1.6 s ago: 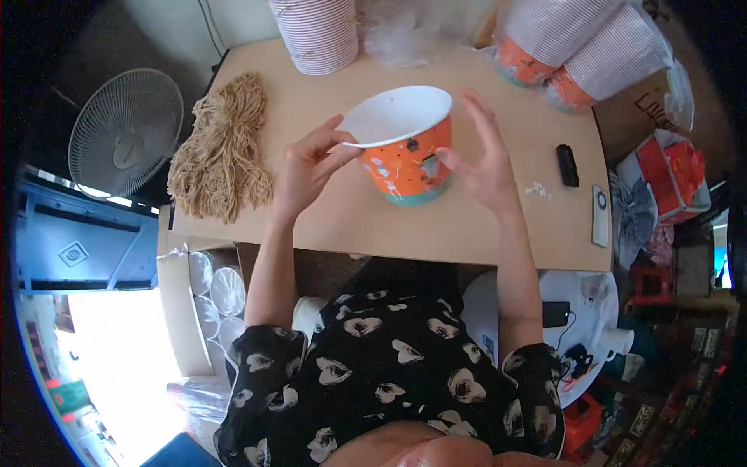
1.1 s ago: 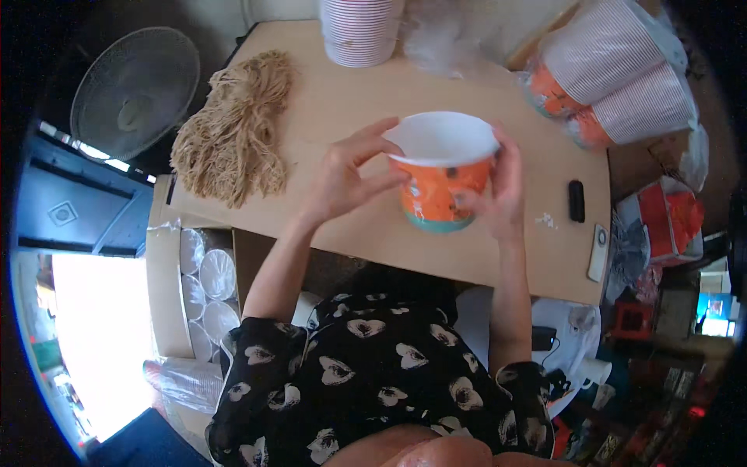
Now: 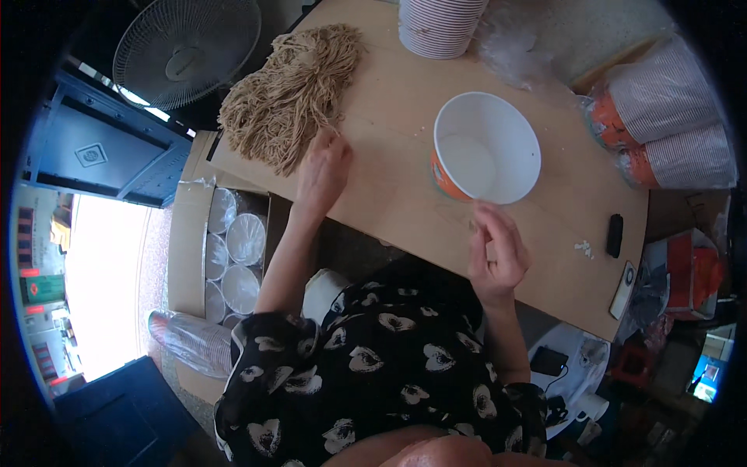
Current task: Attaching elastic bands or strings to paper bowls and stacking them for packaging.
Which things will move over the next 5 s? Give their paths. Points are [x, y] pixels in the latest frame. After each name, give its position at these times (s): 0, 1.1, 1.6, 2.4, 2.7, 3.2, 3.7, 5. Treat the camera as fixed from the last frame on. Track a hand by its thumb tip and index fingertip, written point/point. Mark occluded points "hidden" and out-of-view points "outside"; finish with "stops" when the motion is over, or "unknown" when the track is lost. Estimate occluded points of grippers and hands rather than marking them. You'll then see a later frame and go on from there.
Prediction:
orange paper bowl: [483, 149] [483, 149] [484, 138] [501, 152] [510, 154] [500, 183] stops
piece of tan string: [330, 126] [432, 217] [485, 243] [494, 208] [467, 232] [471, 234] [517, 191] [549, 206]
left hand: [351, 158]/[349, 154] [499, 247]/[500, 241] [457, 184]/[472, 169] [477, 193]/[492, 182] [485, 187]/[497, 171] [493, 176]/[491, 172] [504, 200]/[533, 179] [535, 200]/[532, 204]
right hand: [474, 222]/[477, 209] [511, 260]/[508, 259] [536, 240]/[536, 237] [494, 210]/[496, 208] [495, 202]/[495, 199] [505, 196]/[510, 190] [529, 196]/[524, 190] [558, 216]/[559, 206]

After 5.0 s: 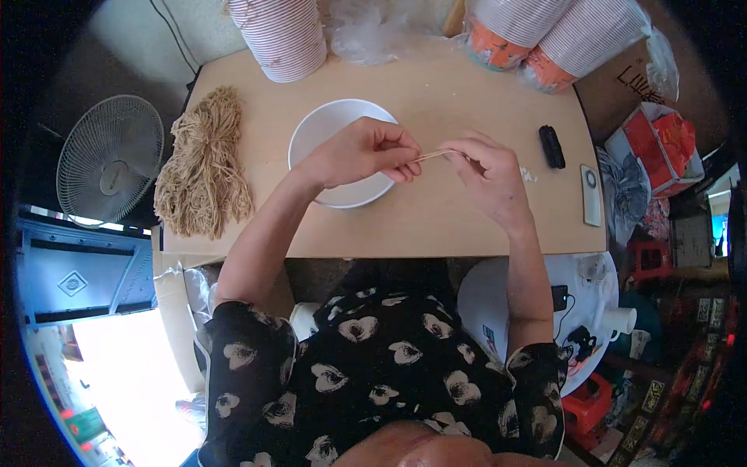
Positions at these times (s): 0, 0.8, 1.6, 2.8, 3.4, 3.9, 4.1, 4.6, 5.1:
piece of tan string: [433, 154] [430, 154] [439, 154] [436, 159] [438, 178] [438, 184] [437, 186] [438, 178] [438, 179]
left hand: [413, 156]/[417, 161] [418, 165]/[430, 173] [421, 155]/[424, 152] [427, 165]/[429, 164] [425, 165]/[429, 165] [424, 174]/[425, 171] [426, 177]/[428, 174] stops
right hand: [449, 158]/[445, 149] [450, 147]/[446, 138] [438, 160]/[436, 155] [444, 157]/[434, 171] [438, 164]/[430, 160] [437, 172]/[430, 171] [440, 175]/[431, 174] [453, 171]/[438, 170] [445, 166]/[439, 165]

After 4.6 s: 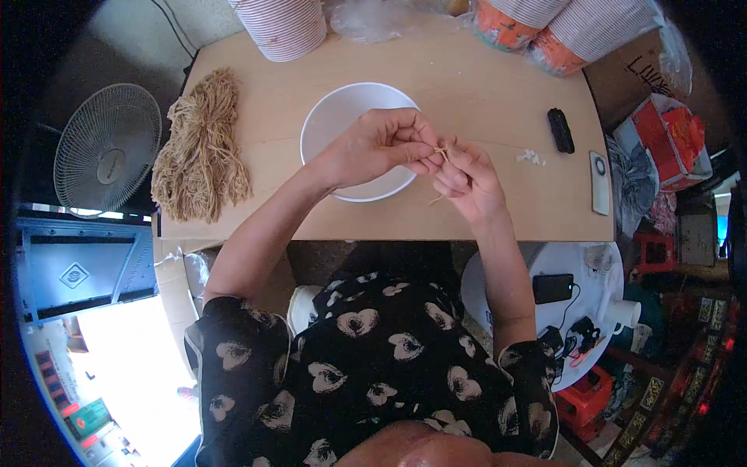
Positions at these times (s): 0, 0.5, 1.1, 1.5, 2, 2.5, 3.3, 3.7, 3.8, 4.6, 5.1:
orange paper bowl: [360, 140] [360, 140] [360, 140] [360, 140] [325, 79] [334, 80] [332, 92] stops
piece of tan string: [442, 156] [442, 158] [449, 148] [462, 184] [414, 185] [380, 188] [322, 201] [302, 163] [301, 164] [316, 180] [302, 137]
left hand: [429, 149]/[433, 148] [432, 151]/[434, 151] [437, 154]/[447, 148] [430, 185]/[424, 181] [342, 116]/[317, 73] [410, 73]/[378, 79] [268, 107]/[301, 107] [445, 246]/[439, 198] [453, 291]/[433, 255] [301, 118]/[315, 104] [352, 213]/[354, 190]
right hand: [459, 150]/[442, 148] [450, 144]/[443, 143] [463, 136]/[458, 135] [490, 190]/[493, 195] [470, 248]/[470, 247] [393, 288]/[386, 284] [373, 246]/[364, 244] [315, 229]/[308, 220] [312, 240]/[305, 234] [348, 234]/[348, 245] [361, 201]/[360, 213]

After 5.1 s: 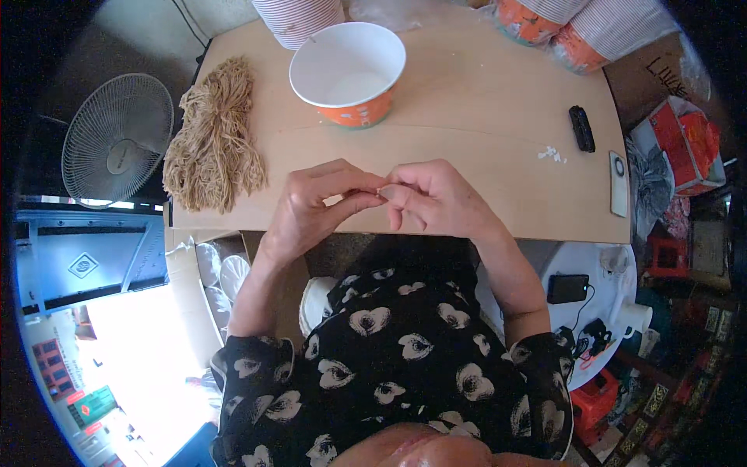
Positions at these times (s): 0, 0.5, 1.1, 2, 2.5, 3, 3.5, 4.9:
orange paper bowl: [349, 76] [349, 76] [353, 79] [368, 84] stops
piece of tan string: [323, 126] [354, 179] [254, 91] [309, 95] [309, 97] [321, 102] [336, 99] [345, 91]
left hand: [374, 206]/[377, 182] [379, 204]/[385, 192] [219, 120]/[213, 107] [353, 158]/[350, 143] [373, 176]/[374, 147] [370, 176]/[369, 164] [330, 143]/[327, 140] [360, 128]/[353, 126]
right hand: [384, 194]/[383, 206] [401, 204]/[404, 209] [406, 90]/[398, 81] [368, 139]/[382, 141] [377, 153]/[385, 162] [386, 164]/[389, 167] [375, 130]/[375, 117] [383, 101]/[374, 92]

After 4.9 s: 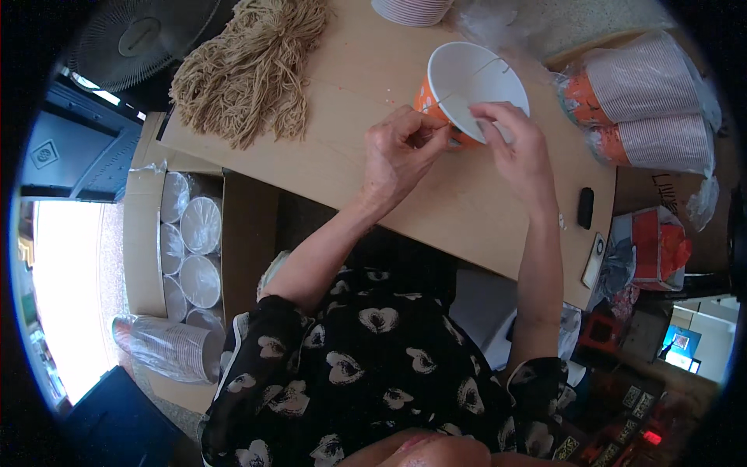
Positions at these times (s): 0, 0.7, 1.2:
orange paper bowl: [473, 93] [477, 97] [505, 98]
piece of tan string: [449, 91] [458, 91] [509, 82]
left hand: [444, 132]/[438, 126] [408, 119]/[414, 110] [460, 77]/[471, 74]
right hand: [483, 122]/[477, 109] [460, 117]/[459, 116] [470, 111]/[473, 106]

